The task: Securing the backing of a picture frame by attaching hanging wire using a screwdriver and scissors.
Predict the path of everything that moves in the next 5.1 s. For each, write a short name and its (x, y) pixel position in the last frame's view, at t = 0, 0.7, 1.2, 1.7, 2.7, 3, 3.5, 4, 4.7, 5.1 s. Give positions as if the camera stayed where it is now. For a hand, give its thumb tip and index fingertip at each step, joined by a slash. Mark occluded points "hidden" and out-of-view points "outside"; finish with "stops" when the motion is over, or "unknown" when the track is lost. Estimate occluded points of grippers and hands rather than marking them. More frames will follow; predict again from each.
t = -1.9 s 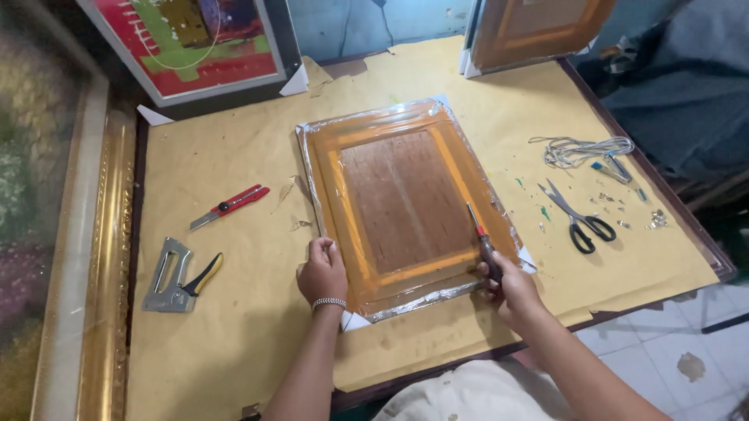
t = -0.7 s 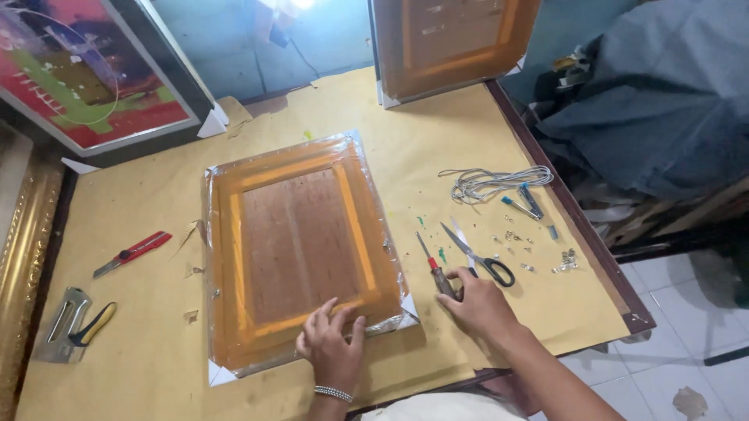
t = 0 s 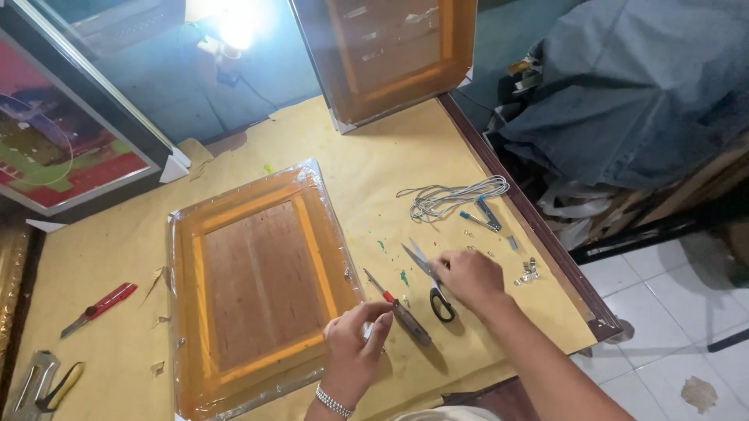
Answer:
folded white hanging cord: hidden (433, 197) (388, 254) (342, 262) (319, 284) (308, 298) (295, 315) (263, 303) (242, 332) (253, 343)
left hand: (387, 315)/(394, 314) (372, 309)/(376, 304) (378, 248)/(385, 242) (271, 270)/(276, 260) (203, 315)/(211, 309) (204, 320)/(200, 323) (275, 320)/(275, 316) (254, 335)/(255, 334) (197, 357)/(206, 348) (224, 348)/(229, 330)
right hand: (430, 260)/(441, 272) (439, 187)/(441, 195) (389, 259)/(387, 255) (436, 246)/(435, 248) (445, 238)/(439, 234) (438, 238)/(434, 229) (321, 294)/(321, 276) (231, 337)/(236, 330) (203, 365)/(204, 366) (253, 349)/(262, 344)

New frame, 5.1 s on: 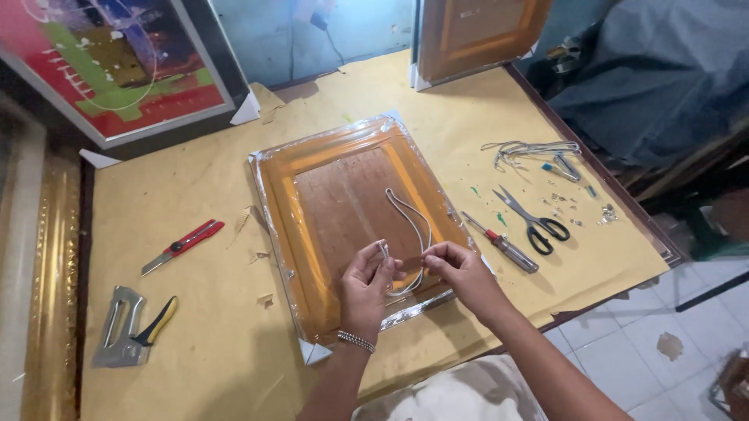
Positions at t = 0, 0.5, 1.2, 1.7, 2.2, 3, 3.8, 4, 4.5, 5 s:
folded white hanging cord: (419, 255) (425, 214) (439, 204) (437, 196) stops
black-handled scissors: (530, 221) (531, 220) (529, 204) (511, 210) (506, 223) stops
left hand: (391, 259)/(389, 245) (452, 233)/(451, 228) (493, 203)/(490, 199) (491, 187)/(488, 188) (504, 191)/(502, 195) stops
right hand: (423, 259)/(422, 258) (537, 241)/(539, 224) (548, 214)/(541, 216) (511, 241)/(516, 227) (513, 248)/(541, 240) (509, 242)/(544, 238) stops

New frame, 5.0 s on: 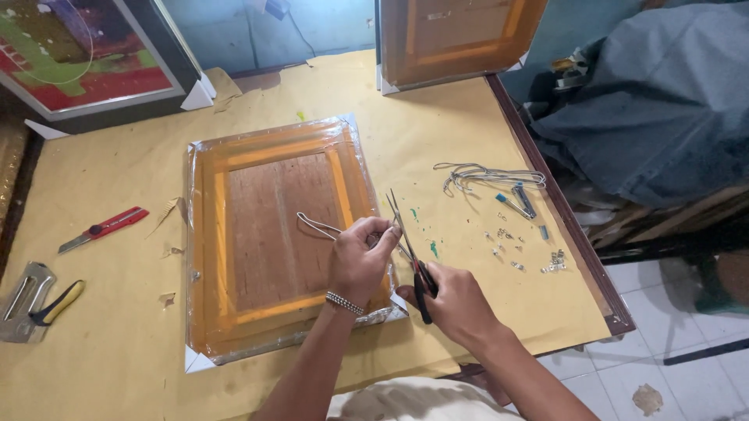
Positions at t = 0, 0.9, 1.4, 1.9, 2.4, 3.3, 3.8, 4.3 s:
left hand: (397, 229)/(395, 236) (387, 226)/(389, 214) (395, 229)/(394, 226) (398, 233)/(398, 236) stops
right hand: (395, 288)/(433, 295) (408, 280)/(425, 291) (398, 295)/(432, 301) stops

